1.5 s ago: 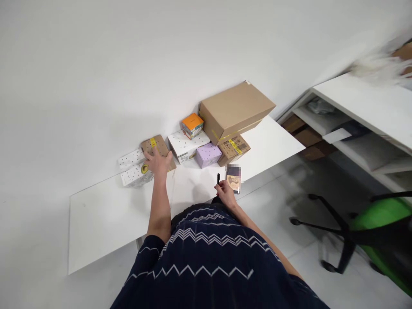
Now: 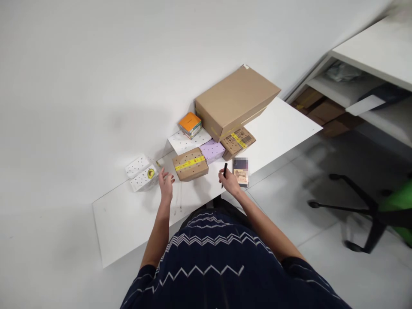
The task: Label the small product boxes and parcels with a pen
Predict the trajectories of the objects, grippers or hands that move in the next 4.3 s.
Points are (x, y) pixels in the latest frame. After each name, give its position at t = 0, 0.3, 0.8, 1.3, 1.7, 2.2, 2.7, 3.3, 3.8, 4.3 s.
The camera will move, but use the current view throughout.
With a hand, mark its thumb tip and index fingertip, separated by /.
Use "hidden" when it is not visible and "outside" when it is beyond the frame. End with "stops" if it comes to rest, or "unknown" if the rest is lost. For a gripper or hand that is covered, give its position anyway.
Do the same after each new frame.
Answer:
brown dotted parcel with yellow tape: (191, 164) (191, 164) (191, 164) (190, 167) (191, 184) (186, 190) (188, 184) (190, 175) stops
left hand: (170, 174)/(164, 168) (179, 173)/(172, 166) (178, 168)/(171, 163) (181, 169)/(168, 162) (176, 180)/(177, 171) (167, 186)/(168, 186) (171, 195)/(162, 177) (175, 185)/(165, 172) (177, 186)/(172, 175) (175, 188)/(169, 177)
right hand: (220, 174)/(220, 173) (223, 176)/(224, 173) (225, 168)/(226, 165) (208, 160)/(206, 165) (207, 174)/(205, 180) (206, 171)/(206, 171) (209, 183)/(210, 177) (213, 177)/(209, 171) (207, 169)/(206, 168) (211, 175)/(208, 169)

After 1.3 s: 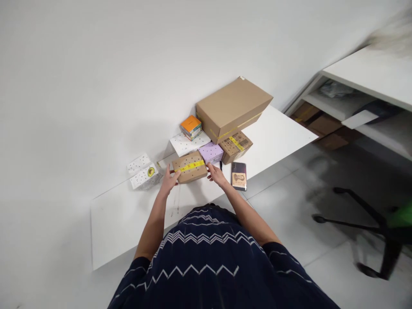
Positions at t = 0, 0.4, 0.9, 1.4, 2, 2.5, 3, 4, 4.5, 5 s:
brown dotted parcel with yellow tape: (189, 167) (189, 183) (185, 190) (187, 184) (189, 177) (187, 176) (190, 177) (196, 182) (194, 184) (191, 185)
black pen: (221, 167) (221, 167) (221, 167) (221, 167) (221, 167) (221, 167) (221, 167) (221, 171) (218, 171) (209, 171)
left hand: (181, 170)/(169, 163) (175, 179)/(176, 172) (166, 186)/(167, 187) (169, 194)/(162, 177) (174, 186)/(164, 173) (175, 187)/(171, 177) (173, 189)/(168, 178) (195, 193)/(195, 187) (206, 194)/(205, 183) (206, 195)/(205, 191)
right hand: (208, 162)/(205, 168) (205, 176)/(204, 183) (205, 174)/(205, 175) (207, 186)/(209, 181) (212, 181)/(209, 175) (206, 171)/(205, 172) (210, 178)/(207, 173) (222, 178)/(223, 177) (210, 171)/(208, 170) (201, 172)/(200, 173)

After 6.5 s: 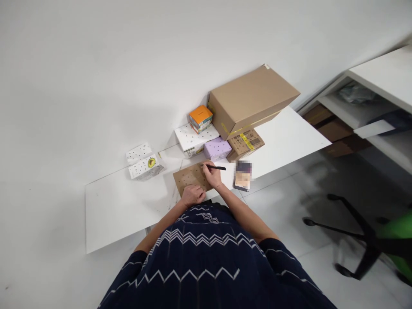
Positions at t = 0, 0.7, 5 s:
right hand: (205, 165)/(203, 166) (219, 174)/(221, 175) (239, 175)/(244, 173)

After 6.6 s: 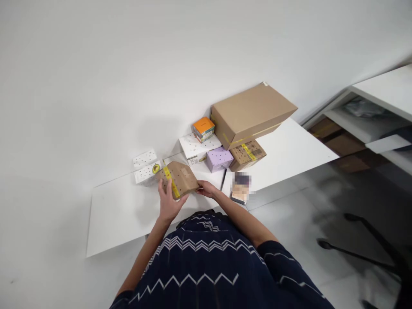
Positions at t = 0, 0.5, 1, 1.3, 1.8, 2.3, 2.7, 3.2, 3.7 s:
brown dotted parcel with yellow tape: (179, 179) (171, 156) (175, 152) stops
white dotted box with avocado picture: (148, 173) (148, 173) (152, 175) (155, 184) (193, 182) (213, 171) (209, 177) (194, 179) (199, 184)
left hand: (185, 195)/(170, 179) (174, 165)/(173, 155) (147, 185)/(137, 173) (153, 196)/(142, 190) (183, 192)/(180, 186) unknown
right hand: (195, 183)/(196, 183) (195, 177)/(195, 173) (219, 189)/(218, 187) (223, 196)/(225, 195) (212, 185)/(208, 182) (223, 179)/(213, 173) (222, 181)/(209, 181) (207, 192)/(209, 172) (208, 191)/(208, 174)

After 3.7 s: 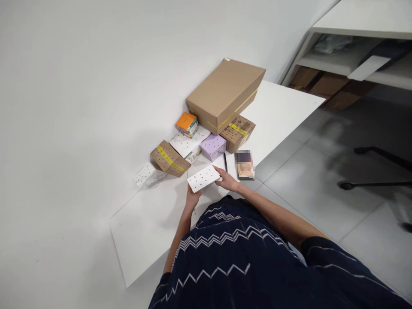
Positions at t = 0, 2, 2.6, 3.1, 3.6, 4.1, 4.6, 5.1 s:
left hand: (203, 191)/(194, 179) (198, 194)/(188, 178) (189, 177)/(190, 179) (190, 179)/(193, 180) (201, 199)/(188, 180) (201, 192)/(190, 177) (201, 193)/(189, 175) (216, 184)/(211, 179)
right hand: (216, 182)/(210, 166) (216, 176)/(208, 166) (205, 165)/(204, 167) (212, 165)/(210, 169) (213, 177)/(209, 168) (219, 176)/(210, 165) (225, 171)/(226, 171) (223, 166)/(220, 165)

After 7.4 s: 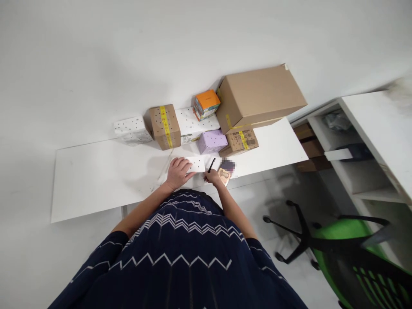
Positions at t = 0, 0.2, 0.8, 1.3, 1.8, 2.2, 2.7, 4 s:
white dotted box with avocado picture: (192, 165) (193, 164) (191, 164) (191, 164) (191, 162) (186, 164) hidden (192, 152)
black pen: (210, 168) (207, 164) stops
smartphone with patterned case: (226, 172) (226, 172) (225, 170) (226, 176) (224, 175) (209, 180) (202, 182) (224, 175)
left hand: (195, 172)/(192, 165) (194, 172)/(191, 165) (194, 172)/(191, 165) (194, 172)/(191, 165) (192, 171)/(190, 164) (190, 170)/(190, 165) (187, 168)/(189, 163) (185, 161)/(188, 153)
right hand: (204, 173)/(205, 175) (202, 170)/(203, 172) (214, 172)/(231, 167) (226, 175)/(226, 171) (228, 169)/(210, 166) (215, 172)/(196, 171) (208, 171)/(189, 173) (221, 172)/(225, 170)

